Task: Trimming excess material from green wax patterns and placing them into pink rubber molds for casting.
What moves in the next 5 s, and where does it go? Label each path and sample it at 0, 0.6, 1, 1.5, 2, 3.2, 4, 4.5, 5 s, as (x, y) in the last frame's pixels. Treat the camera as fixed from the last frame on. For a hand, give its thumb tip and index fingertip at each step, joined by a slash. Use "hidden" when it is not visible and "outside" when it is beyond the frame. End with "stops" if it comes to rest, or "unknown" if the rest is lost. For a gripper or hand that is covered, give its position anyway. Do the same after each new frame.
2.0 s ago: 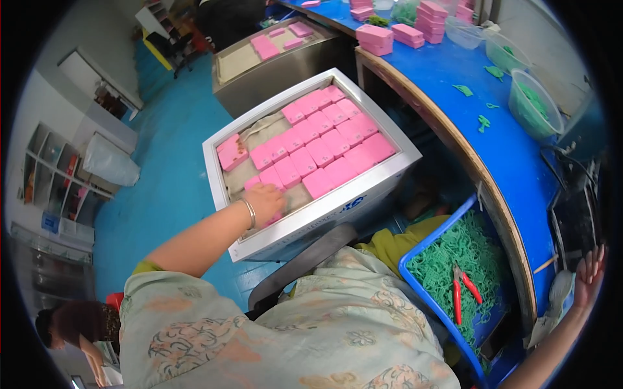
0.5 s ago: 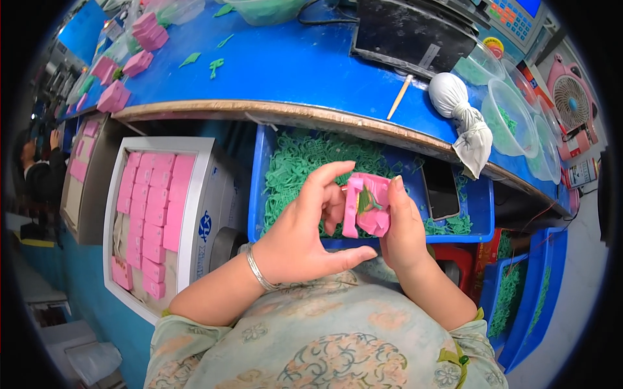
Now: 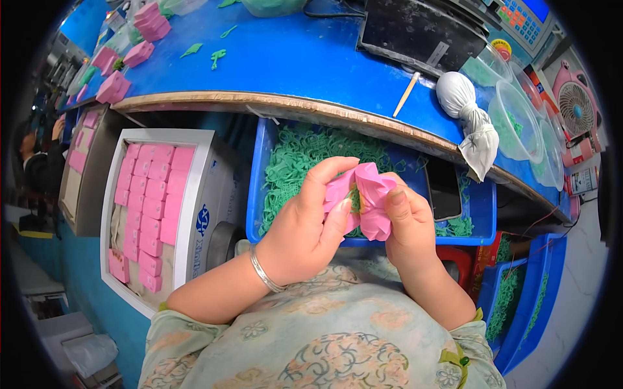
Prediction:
pink rubber mold with yellow cavity: (360, 201) (368, 194) (404, 100) (388, 80) stops
green lattice wax pattern: (354, 199) (349, 192) (358, 192) (300, 161) (322, 181) (355, 206) (351, 230) (350, 231) (349, 236)
left hand: (345, 206)/(348, 160) (321, 197)/(319, 185) (334, 227)/(324, 195) (306, 184)/(312, 182) (332, 202)/(336, 197) (350, 237)/(343, 189) (350, 243)/(361, 224) (348, 243)/(358, 226) (350, 249)/(359, 230)
right hand: (391, 190)/(360, 200) (401, 192)/(381, 216) (382, 126)/(418, 102) (350, 186)/(354, 182) (341, 210)/(337, 220) (364, 231)/(362, 229) (356, 232)/(357, 219) (363, 228)/(365, 214) (363, 232)/(365, 220)

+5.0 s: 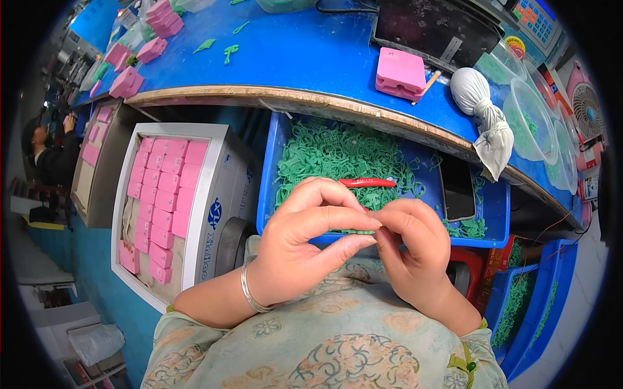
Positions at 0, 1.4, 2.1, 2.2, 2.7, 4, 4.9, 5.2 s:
green lattice wax pattern: (359, 231) (357, 217) (357, 217) (356, 217) (365, 214) stops
left hand: (360, 245)/(370, 226) (345, 212)/(343, 223) (338, 203)/(340, 214) (340, 204)/(338, 216) (357, 233)/(356, 209) (357, 234)/(353, 212) stops
right hand: (374, 229)/(376, 216) (373, 233)/(382, 221) (372, 233)/(383, 222) (368, 234)/(379, 226) (365, 237)/(380, 233) unknown

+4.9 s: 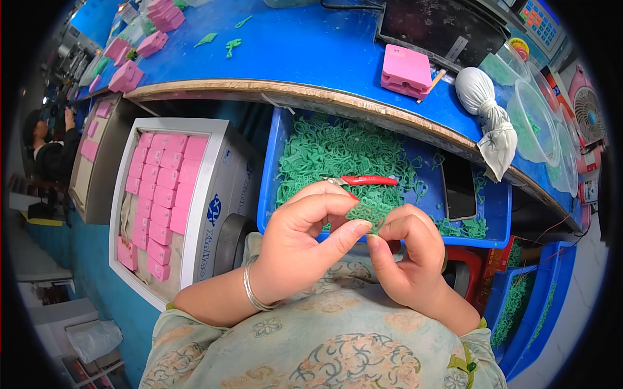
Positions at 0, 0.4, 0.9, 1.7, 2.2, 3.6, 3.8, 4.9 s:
left hand: (361, 233)/(358, 212) (362, 232)/(357, 214) (365, 229)/(356, 217) (369, 232)/(363, 232) (369, 229)/(360, 233) (370, 248)/(373, 185) (367, 244)/(371, 185) (358, 212)/(354, 227)

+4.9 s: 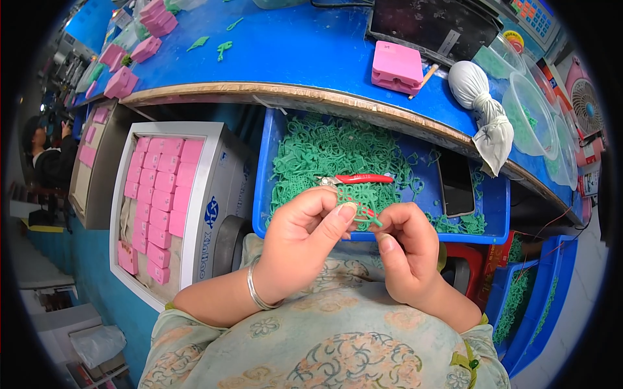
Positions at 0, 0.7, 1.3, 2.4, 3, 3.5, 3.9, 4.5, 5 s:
pink rubber mold with yellow cavity: (397, 67) (397, 67) (397, 67) (397, 67) (397, 67) (400, 78) (391, 100) (325, 153) (344, 177)
green lattice wax pattern: (358, 214) (358, 212) (450, 159) (549, 145) hidden hidden hidden hidden hidden
white cloth powder pouch: (482, 112) (482, 112) (482, 112) (482, 112) (482, 112) (482, 112) (482, 112) (482, 112) (440, 159)
left hand: (350, 212)/(347, 227) (338, 206)/(349, 204) (346, 216)/(348, 209) (357, 228)/(358, 206) outside (381, 129)/(425, 78) (391, 149)/(387, 72) (266, 87)/(333, 112) (317, 104)/(365, 137)
right hand: (376, 236)/(378, 228) (378, 228)/(381, 227) (461, 187)/(460, 187) (547, 174)/(549, 179) (398, 191)/(403, 182) (403, 194)/(405, 194) (411, 190)/(439, 150) (388, 238)/(392, 208) (445, 179)/(454, 155)

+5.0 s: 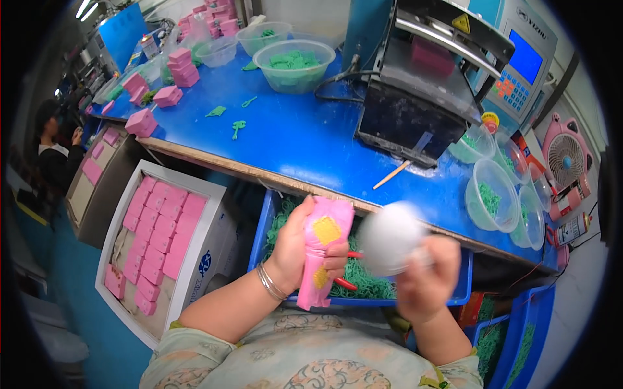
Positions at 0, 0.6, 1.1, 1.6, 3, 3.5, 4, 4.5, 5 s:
pink rubber mold with yellow cavity: (324, 251) (332, 256) (360, 260) (351, 268) (332, 174) (310, 141) (367, 270) (356, 247) (452, 83)
white cloth powder pouch: (397, 241) (432, 193) (429, 202) stops
clear acrylic plate: (428, 73) (428, 73) (428, 73) (428, 73) (404, 169) (333, 258) (367, 271) (353, 270) (433, 135)
pink rubber mold: (432, 55) (432, 55) (432, 55) (432, 55) (410, 132) (315, 146) (315, 146) (315, 146) (310, 144)
left hand: (310, 192)/(343, 221) (314, 198)/(355, 232) (347, 251)/(363, 229) (344, 281)/(351, 253) (355, 230)/(333, 114) (312, 177)/(314, 121) (353, 308)/(367, 277) (345, 288)/(354, 242) (319, 155)/(302, 122)
right hand: (402, 255)/(406, 239) (432, 220)/(438, 197) (370, 268)/(382, 251) (364, 276)/(379, 256) (425, 231)/(398, 179) (357, 299)/(333, 259) (358, 322)/(340, 297) (356, 323)/(341, 290) (489, 178)/(444, 132)

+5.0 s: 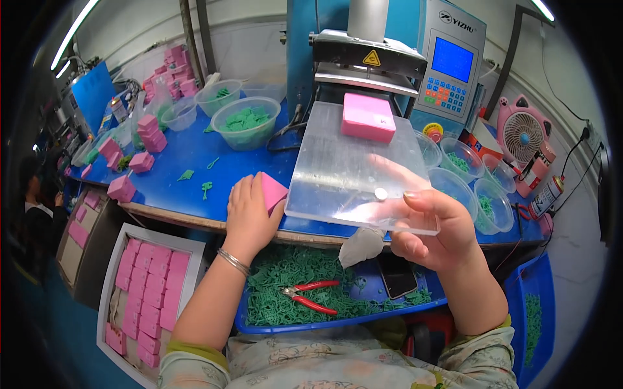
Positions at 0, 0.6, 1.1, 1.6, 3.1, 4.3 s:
pink rubber mold with yellow cavity: (368, 118) (359, 96) hidden hidden hidden hidden
clear acrylic plate: (360, 167) (355, 115) (355, 115) (355, 115) hidden hidden
pink rubber mold: (269, 193) (268, 189) hidden hidden (199, 258) (165, 342)
right hand: (415, 190)/(373, 160) (393, 122)/(373, 139) (387, 120)/(373, 147) (384, 114)/(369, 141) (337, 244)/(329, 207) (348, 243)/(333, 211)

